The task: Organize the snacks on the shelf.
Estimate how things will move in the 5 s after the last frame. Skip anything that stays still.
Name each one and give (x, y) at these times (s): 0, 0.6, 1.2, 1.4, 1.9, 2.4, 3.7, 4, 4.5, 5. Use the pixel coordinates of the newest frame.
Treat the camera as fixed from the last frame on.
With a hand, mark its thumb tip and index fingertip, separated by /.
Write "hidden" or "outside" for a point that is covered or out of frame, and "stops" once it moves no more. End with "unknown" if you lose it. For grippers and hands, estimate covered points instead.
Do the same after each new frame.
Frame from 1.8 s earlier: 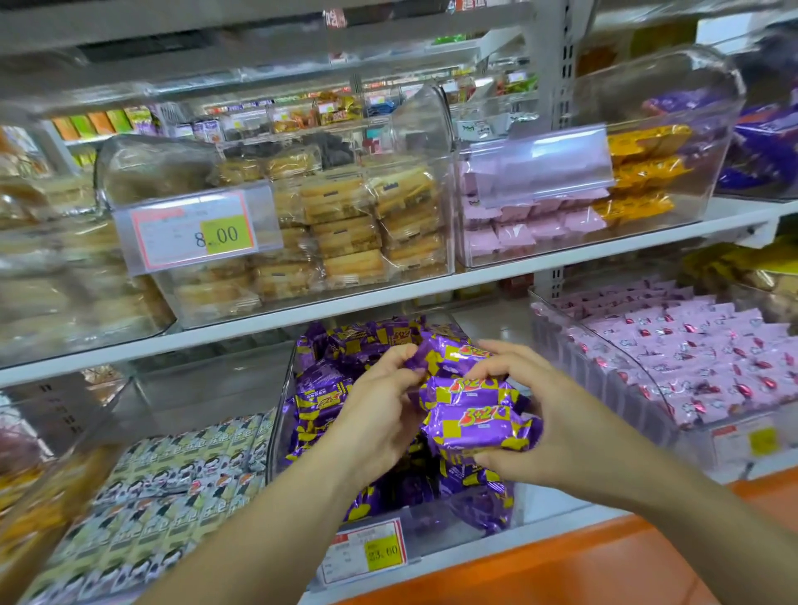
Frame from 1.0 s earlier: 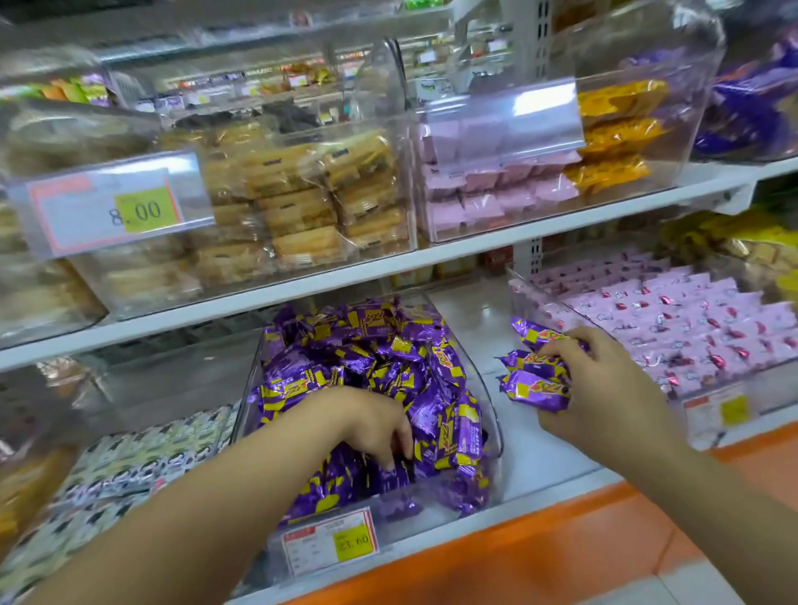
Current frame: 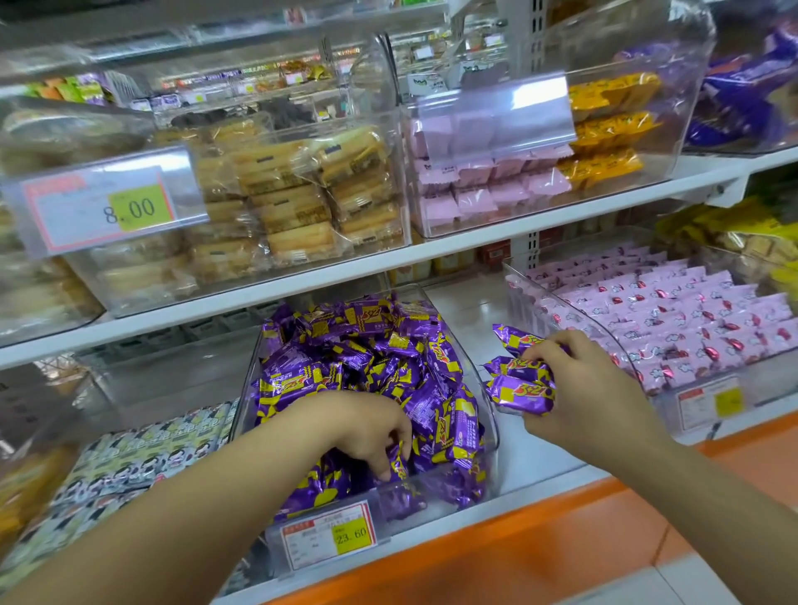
stack of purple and yellow snack packets: (521, 374) (519, 371) (519, 369) (517, 366) (519, 365) (443, 366) (378, 453) (365, 468) (359, 466) (373, 468)
purple and yellow snack packet: (398, 474) (378, 434) (386, 420) (383, 423) (383, 454) (364, 458) hidden hidden hidden hidden
left hand: (393, 475)/(409, 454) (393, 431)/(396, 420) (378, 423)/(416, 382) (377, 427)/(397, 377) (374, 440)/(395, 419) (348, 395)/(370, 370) (298, 416)/(321, 407) (295, 429)/(316, 421) (303, 435)/(321, 431) (300, 446)/(320, 443)
right hand: (526, 412)/(521, 358) (521, 409)/(517, 354) (519, 406)/(519, 354) (519, 404)/(518, 352) (519, 402)/(516, 349) (446, 427)/(428, 350) (383, 479)/(364, 425) (373, 459)/(376, 461) (384, 455)/(406, 474) (396, 447)/(383, 444)

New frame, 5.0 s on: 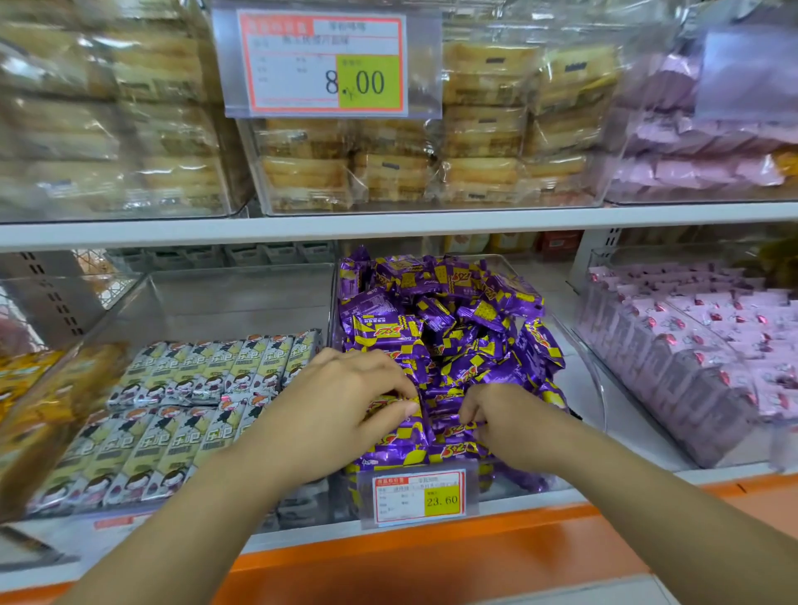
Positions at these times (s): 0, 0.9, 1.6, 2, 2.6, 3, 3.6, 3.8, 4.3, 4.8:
purple and yellow snack packet: hidden hidden hidden (518, 392) (548, 392) (496, 396) (457, 434) (466, 437) stops
left hand: (417, 399)/(418, 399) (414, 403)/(417, 404) (414, 401)/(415, 403) (505, 397)/(506, 384) (575, 413)/(550, 339) (508, 429)/(534, 339) (426, 404)/(424, 383) (470, 383)/(472, 369) (485, 437)/(494, 406) (443, 350)/(463, 327)
right hand: (475, 418)/(456, 412) (469, 424)/(471, 442) (482, 390)/(463, 407) (557, 387)/(505, 373) (598, 366)/(572, 344) (496, 405)/(494, 358) (475, 429)/(445, 402) (520, 393)/(492, 380) (592, 377)/(576, 379) (586, 370)/(586, 375)

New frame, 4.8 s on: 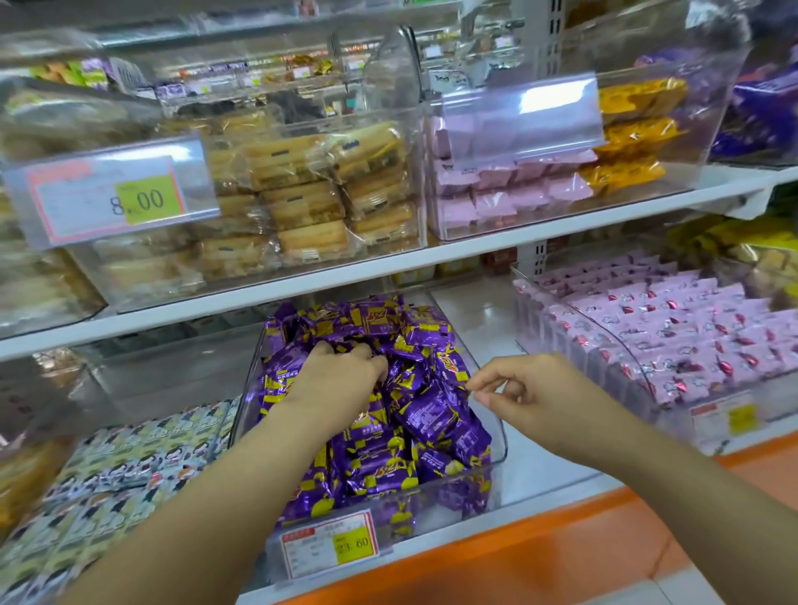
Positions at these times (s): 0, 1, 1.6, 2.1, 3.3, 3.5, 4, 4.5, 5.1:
bunch of purple and yellow snack packets: (430, 414) (424, 415) (381, 393) (373, 389) (497, 340) (528, 348) (525, 350) (505, 358) (520, 361)
purple and yellow snack packet: hidden hidden hidden hidden (438, 426) (442, 426) (402, 423) (376, 429) hidden
purple and yellow snack packet: hidden hidden hidden hidden hidden hidden hidden (438, 466) (451, 454)
left hand: (365, 390)/(384, 364) (421, 428)/(434, 388) (363, 384)/(387, 370) (375, 393)/(384, 364) (434, 352)/(437, 324) (463, 409)/(456, 367) (391, 424)/(397, 408) (378, 434)/(347, 406) (457, 468)/(470, 445)
right hand: (476, 391)/(466, 398) (480, 392)/(458, 393) (478, 450)/(464, 406) (477, 372)/(479, 378) (473, 385)/(496, 310) (497, 378)/(520, 312) (503, 382)/(522, 326) (486, 387)/(501, 334) (499, 391)/(510, 337)

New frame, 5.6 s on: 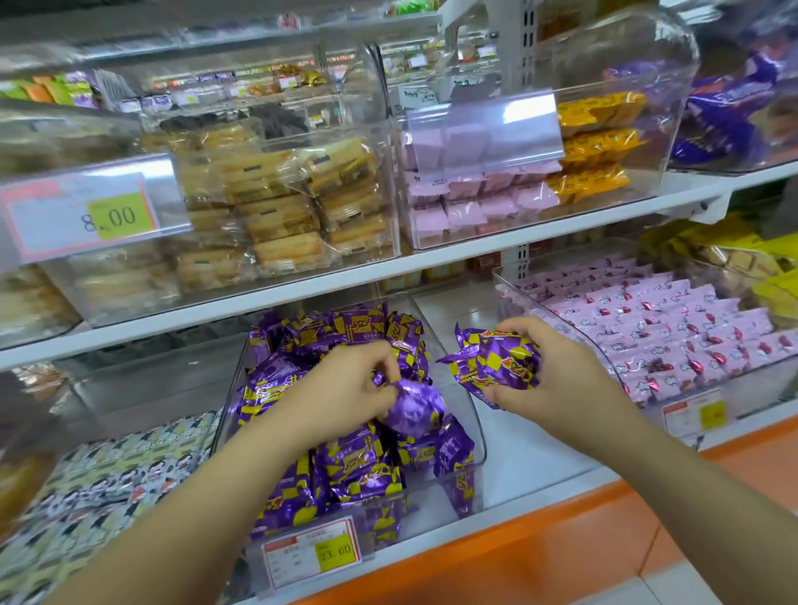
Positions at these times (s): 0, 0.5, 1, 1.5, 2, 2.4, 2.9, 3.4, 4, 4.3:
bunch of purple and yellow snack packets: (495, 362) (487, 362) (488, 365) (511, 366) (517, 374) (517, 376) (514, 379) (466, 375) (419, 435) (438, 446)
purple and yellow snack packet: (415, 408) (357, 386) (348, 384) (348, 384) (348, 384) (348, 384) (348, 384) hidden hidden hidden
purple and yellow snack packet: (454, 449) (454, 449) (451, 445) (441, 460) (429, 458) (440, 449) (434, 457) (428, 458) hidden hidden
left hand: (393, 389)/(396, 384) (335, 393)/(344, 379) (459, 440)/(450, 404) (436, 428)/(452, 430) (425, 420)/(448, 433) (440, 480)/(435, 444) (418, 449)/(425, 426) (481, 410)/(469, 310) (425, 467)/(418, 400) (436, 467)/(448, 400)
right hand: (478, 392)/(489, 336) (470, 395)/(480, 344) (474, 396)/(484, 343) (503, 386)/(503, 334) (501, 398)/(507, 343) (499, 400)/(506, 342) (496, 401)/(504, 344) (460, 408)/(449, 336) (422, 449)/(409, 372) (464, 407)/(456, 377)

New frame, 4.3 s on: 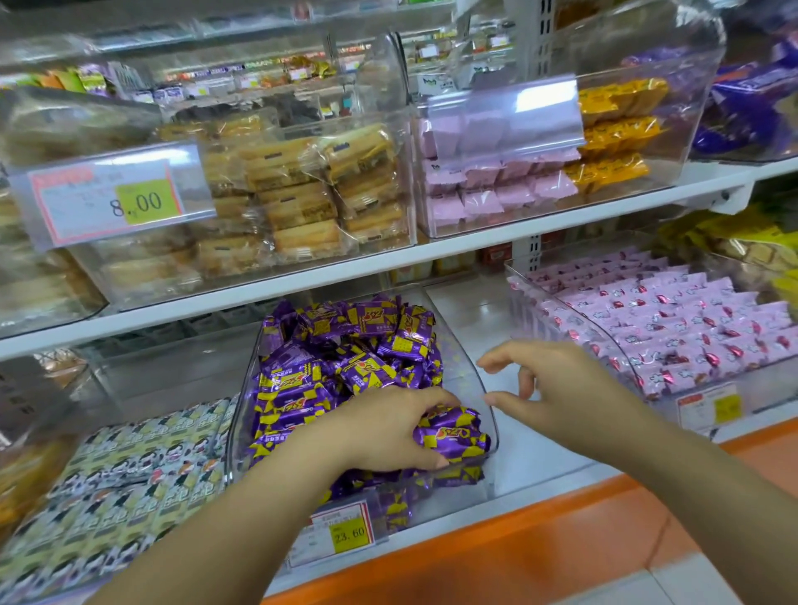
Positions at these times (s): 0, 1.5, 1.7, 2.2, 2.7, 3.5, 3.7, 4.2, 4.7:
bunch of purple and yellow snack packets: (451, 434) (453, 444) (458, 454) (439, 444) hidden hidden hidden hidden hidden
purple and yellow snack packet: hidden hidden hidden hidden (285, 458) (277, 444) (282, 435) (272, 421) (304, 404)
purple and yellow snack packet: hidden hidden hidden hidden hidden hidden (354, 432) (365, 416) (396, 396)
left hand: (450, 454)/(462, 390) (451, 470)/(475, 424) (452, 457)/(470, 452) (405, 421)/(424, 408) (305, 492)/(320, 432) (298, 459)/(304, 406) (310, 459)/(300, 383) (295, 445)/(279, 379) (323, 430)/(307, 364)
right hand: (479, 395)/(471, 366) (485, 389)/(479, 374) (483, 387)/(476, 373) (454, 392)/(447, 381) (359, 377)/(376, 348) (384, 476)/(361, 454) (375, 454)/(358, 462) (357, 423)/(355, 404) (406, 410)/(393, 385)

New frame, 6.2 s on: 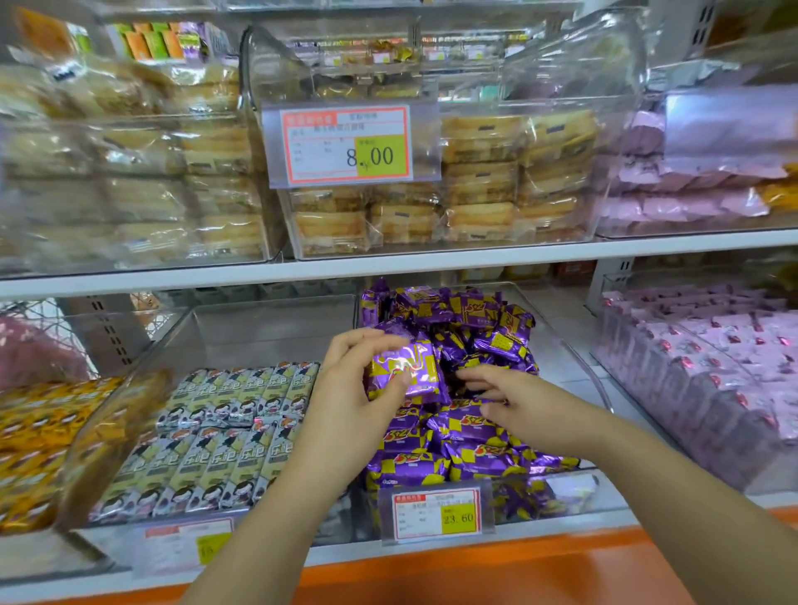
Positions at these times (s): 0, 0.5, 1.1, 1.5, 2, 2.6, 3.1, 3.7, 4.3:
purple and yellow snack packet: (403, 371) (563, 375) (578, 442) (588, 453) (579, 445) stops
purple and yellow snack packet: hidden hidden hidden hidden (518, 335) (554, 389) (542, 412) (542, 412) hidden
purple and yellow snack packet: hidden hidden hidden hidden hidden hidden (517, 372) (530, 364) (544, 408)
left hand: (410, 373)/(415, 342) (562, 374)/(555, 316) (560, 457)/(566, 422) (566, 432)/(564, 432) (524, 328)/(492, 303) (550, 413)/(555, 361) (495, 374)/(498, 357) (518, 345)/(519, 352) (531, 414)/(537, 381)
right hand: (480, 401)/(448, 369) (599, 346)/(585, 332) (586, 434)/(560, 399) (572, 436)/(553, 427) (586, 386)/(571, 379) (598, 382)/(585, 373) (586, 387)/(577, 381) (547, 406)/(531, 375) (557, 424)/(540, 379)

